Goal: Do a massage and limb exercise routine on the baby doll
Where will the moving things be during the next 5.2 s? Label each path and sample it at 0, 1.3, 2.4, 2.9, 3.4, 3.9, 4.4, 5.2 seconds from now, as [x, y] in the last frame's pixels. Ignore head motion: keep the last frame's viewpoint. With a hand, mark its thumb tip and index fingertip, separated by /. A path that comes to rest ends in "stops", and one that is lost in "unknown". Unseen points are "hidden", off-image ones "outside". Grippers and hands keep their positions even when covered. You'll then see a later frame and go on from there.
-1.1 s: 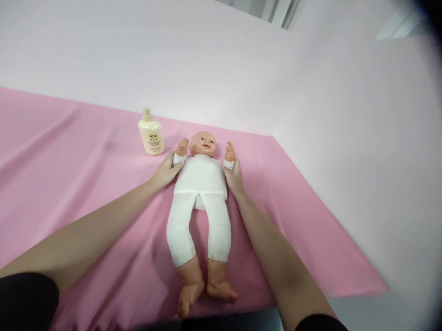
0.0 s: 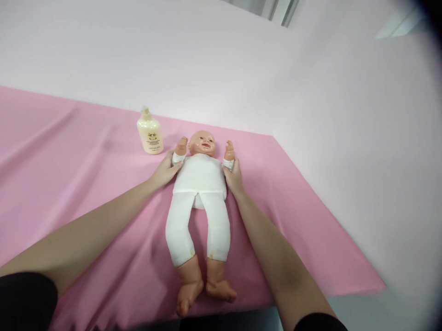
left hand: [184, 161]/[180, 153] [185, 161]/[180, 153] [184, 161]/[181, 153] [185, 163]/[186, 155] [174, 155]/[171, 147] [183, 164]/[189, 154] [180, 159]/[178, 153] [184, 161]/[184, 151]

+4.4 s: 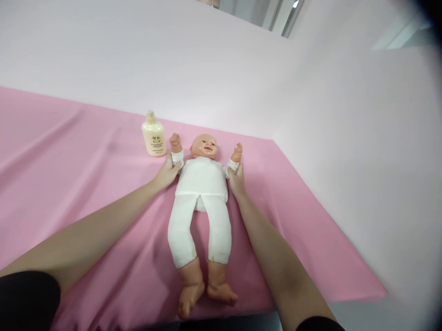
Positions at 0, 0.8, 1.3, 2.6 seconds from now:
right hand: [228, 168]/[231, 163] [224, 171]/[222, 160] [224, 171]/[222, 159] [233, 167]/[237, 161]

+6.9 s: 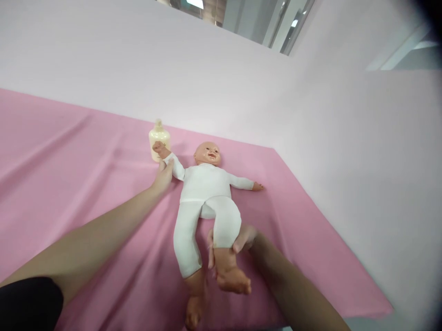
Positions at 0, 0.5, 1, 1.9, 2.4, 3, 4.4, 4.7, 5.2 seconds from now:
left hand: [172, 157]/[170, 158] [177, 160]/[173, 159] [195, 184]/[203, 176] [162, 155]/[160, 150] [197, 182]/[199, 173] [188, 169]/[186, 163] [196, 183]/[200, 175] [193, 175]/[192, 168] [193, 172]/[192, 167]
right hand: [235, 251]/[203, 241] [243, 273]/[209, 261] [236, 194]/[222, 199] [247, 280]/[197, 267] unknown

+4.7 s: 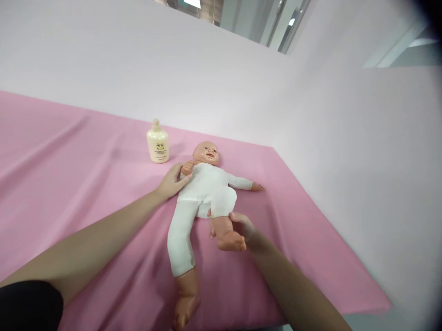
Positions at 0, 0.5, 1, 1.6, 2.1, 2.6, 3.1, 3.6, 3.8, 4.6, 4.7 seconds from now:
right hand: [227, 214]/[209, 219] [227, 233]/[202, 232] [227, 221]/[205, 223] [222, 228]/[206, 229] [225, 219]/[208, 224] [224, 220]/[209, 223] [220, 225]/[204, 224] [221, 225]/[204, 225] [221, 225]/[205, 225] [219, 227]/[207, 231] [218, 226]/[207, 231]

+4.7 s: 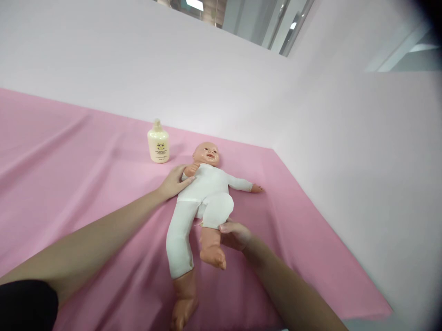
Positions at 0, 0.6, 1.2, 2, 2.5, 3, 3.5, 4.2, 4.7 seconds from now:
right hand: [217, 228]/[206, 232] [218, 229]/[205, 232] [218, 229]/[203, 231] [229, 195]/[215, 204] [231, 201]/[214, 210] [223, 221]/[208, 227] [223, 216]/[207, 222] [217, 241]/[202, 240] [216, 245]/[198, 239]

